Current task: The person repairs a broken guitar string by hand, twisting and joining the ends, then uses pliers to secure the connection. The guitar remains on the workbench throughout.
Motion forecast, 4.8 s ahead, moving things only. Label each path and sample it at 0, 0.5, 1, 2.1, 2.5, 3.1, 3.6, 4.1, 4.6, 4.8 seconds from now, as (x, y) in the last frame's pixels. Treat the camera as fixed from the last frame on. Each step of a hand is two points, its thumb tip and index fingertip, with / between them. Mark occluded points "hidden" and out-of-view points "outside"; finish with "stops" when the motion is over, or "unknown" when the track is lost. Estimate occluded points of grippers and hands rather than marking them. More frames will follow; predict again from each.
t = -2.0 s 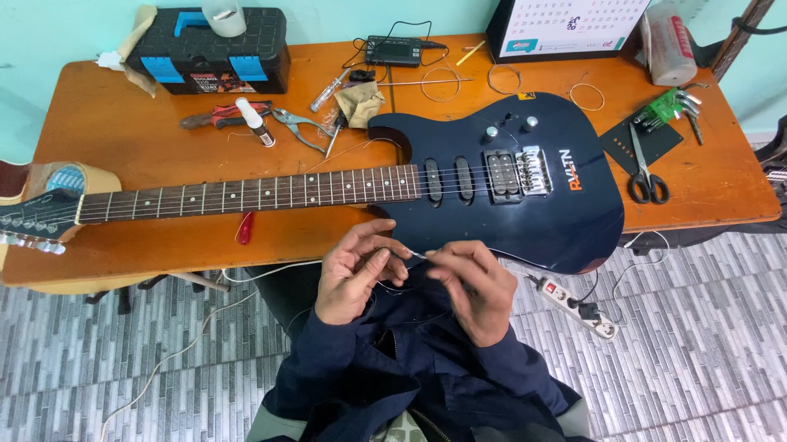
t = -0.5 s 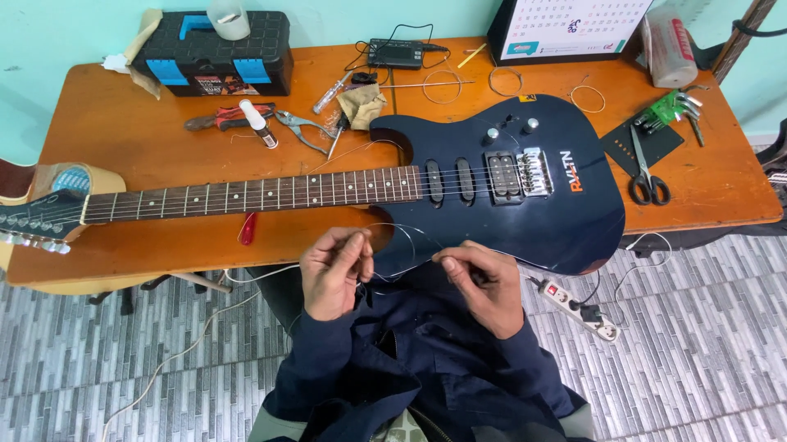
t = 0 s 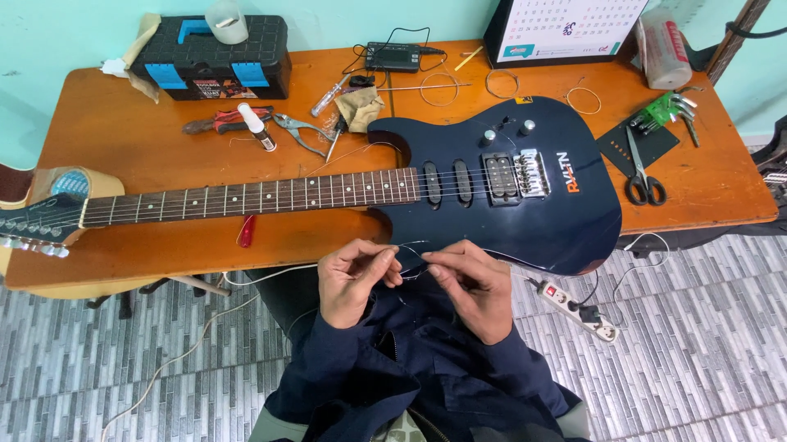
long steel guitar string: (408, 262) (417, 268) (423, 271) (422, 281) (422, 278) (417, 273) (432, 278) (423, 275) (414, 284) (415, 273)
left hand: (393, 253)/(397, 248) (412, 271)/(420, 245) (419, 280)/(430, 253) (406, 274)/(407, 266) (411, 281)/(414, 251) (402, 266)/(413, 245) (418, 269)/(429, 279) (367, 269)/(427, 250) (343, 289)/(394, 207) (321, 268)/(352, 238)
right hand: (428, 266)/(422, 255) (437, 254)/(426, 248) (430, 267)/(446, 232) (438, 281)/(437, 286) (448, 283)/(428, 265) (516, 274)/(495, 277) (442, 255)/(431, 253) (494, 275)/(433, 216) (521, 271)/(440, 229) (478, 277)/(478, 305)

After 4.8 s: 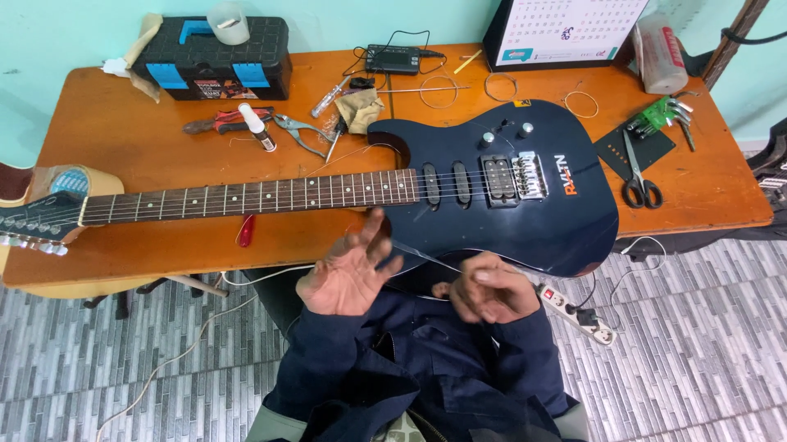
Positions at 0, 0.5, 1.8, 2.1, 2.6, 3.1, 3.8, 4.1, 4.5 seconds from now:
long steel guitar string: (416, 270) (415, 283) (430, 268) (429, 266) (410, 251) (382, 257) (379, 267) (405, 274) (426, 278)
left hand: (323, 265)/(353, 235) (309, 274)/(350, 220) (412, 276)/(428, 258) (401, 267)/(418, 261) (351, 247)/(350, 203) (278, 250)/(274, 221) (304, 266)/(298, 252) (325, 260)/(327, 226) (424, 288)/(419, 269)
right hand: (479, 275)/(479, 303) (469, 276)/(447, 297) (447, 262)/(438, 260) (447, 273)/(433, 281) (441, 270)/(425, 277) (432, 289)/(444, 228) (442, 282)/(431, 260) (447, 271)/(448, 275) (440, 274)/(441, 279)

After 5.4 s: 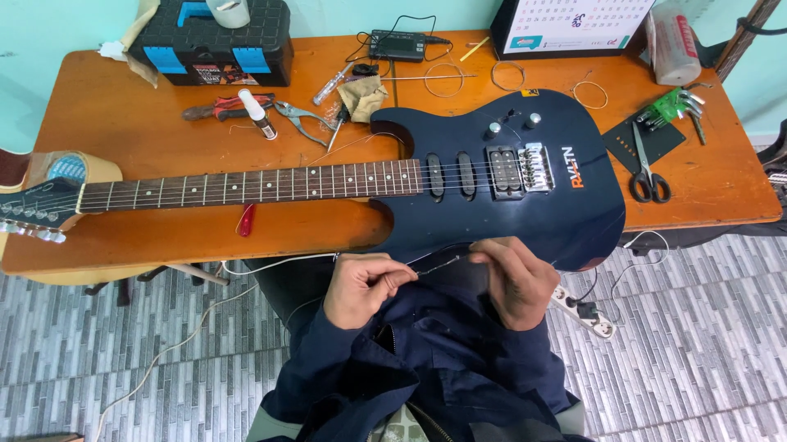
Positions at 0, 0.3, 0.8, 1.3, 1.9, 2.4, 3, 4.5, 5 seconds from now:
long steel guitar string: (433, 268) (427, 277) (429, 260) (434, 249) (418, 252) (418, 264) (420, 268) (417, 269) (423, 272)
left hand: (414, 268)/(418, 275) (398, 260)/(416, 254) (394, 262)/(405, 289) (426, 266)/(419, 229) (401, 247)/(412, 241) (431, 269)/(432, 258) (428, 274)/(426, 256) (404, 253)/(395, 278) (417, 268)/(403, 290)
right hand: (473, 244)/(469, 248) (453, 273)/(447, 275) (485, 238)/(486, 254) (476, 249)/(459, 265) (440, 262)/(432, 256) (438, 260)/(434, 257) (433, 266)/(430, 268) (424, 282)/(426, 256) (456, 278)/(446, 273)

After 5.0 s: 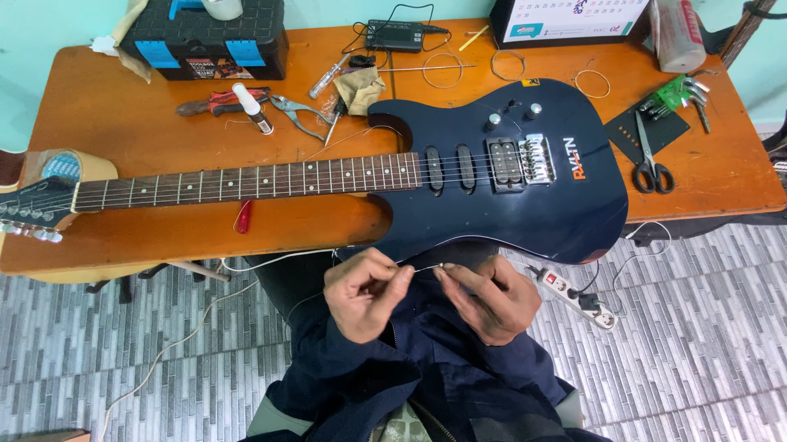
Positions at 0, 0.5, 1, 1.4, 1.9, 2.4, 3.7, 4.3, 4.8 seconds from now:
long steel guitar string: (421, 269) (426, 271) (428, 269) (428, 322) (419, 286) (427, 298) (428, 281) (324, 169) (327, 156)
left hand: (414, 265)/(401, 287) (417, 258)/(403, 285) (423, 259)/(413, 283) (431, 308)/(407, 312) (422, 259)/(410, 277) (436, 282)/(428, 288) (363, 300)/(371, 291) (67, 174)/(83, 171) (54, 184)/(74, 181)
right hand: (455, 275)/(445, 270) (442, 268)/(442, 266) (440, 263)/(434, 263) (454, 302)/(443, 316) (430, 287)/(435, 290) (499, 246)/(491, 259) (494, 276)/(474, 286) (509, 154)/(507, 144) (516, 139)/(516, 131)

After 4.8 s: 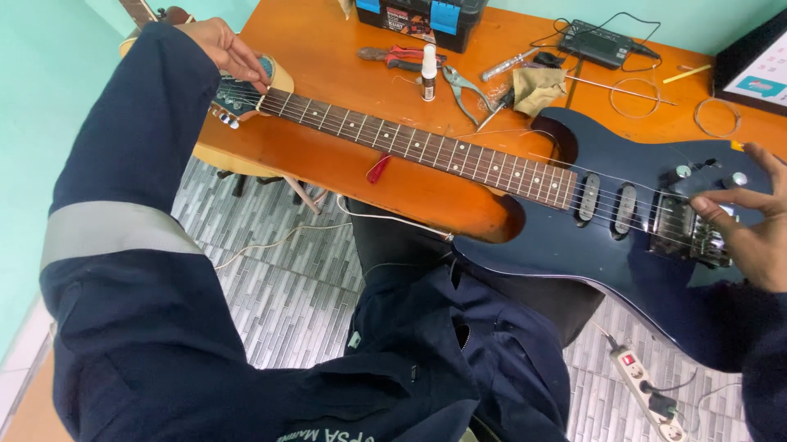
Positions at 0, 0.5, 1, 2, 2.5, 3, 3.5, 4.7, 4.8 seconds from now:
long steel guitar string: (480, 140) (478, 266) (560, 283) (521, 299) (486, 314) (479, 321) (510, 320) (469, 308) (469, 309)
thin spare piece of guitar string: hidden hidden hidden hidden hidden hidden hidden (660, 62) (707, 22)
left hand: (248, 79)/(261, 82) (352, 264)/(368, 255) (557, 263)/(579, 220) (520, 250)/(569, 248) (543, 318)/(553, 318) (542, 318)/(546, 330) (530, 270)/(534, 279) (496, 264)/(504, 269) (496, 264)/(504, 269)
right hand: (695, 200)/(700, 191) (587, 376)/(575, 339) (575, 281)/(565, 272) (577, 280)/(555, 301) (544, 296)/(534, 318) (537, 299)/(527, 315) (571, 277)/(573, 252) (667, 67)/(662, 76) (717, 32)/(704, 30)

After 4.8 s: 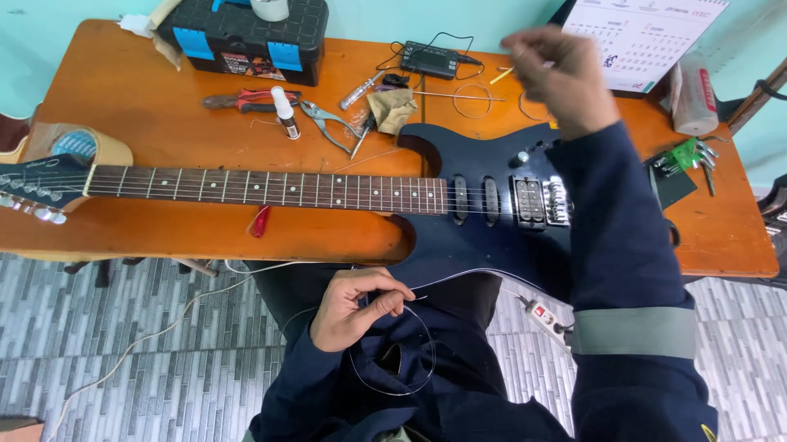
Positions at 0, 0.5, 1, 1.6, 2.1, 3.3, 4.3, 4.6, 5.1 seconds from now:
long steel guitar string: (392, 349) (409, 359) (417, 367) (410, 349) (413, 350) (389, 354) (401, 326) (395, 364) (399, 361)
thin spare piece of guitar string: (504, 47) (472, 172) (439, 304) (466, 263) (499, 246) (395, 268) (414, 285) (404, 276) (416, 298)
left hand: (404, 296)/(413, 297) (412, 302)/(423, 304) (422, 295)/(429, 304) (397, 263)/(408, 270) (405, 269)/(414, 276) (380, 275)/(383, 266) (393, 289)/(381, 254) (389, 290)/(393, 289) (397, 286)/(401, 291)
right hand: (514, 54)/(504, 53) (632, 112)/(595, 121) (435, 308)/(429, 288) (552, 285)/(507, 281) (631, 234)/(568, 227) (412, 247)/(413, 248) (411, 279)/(389, 265) (417, 250)/(404, 246) (421, 281)/(408, 279)

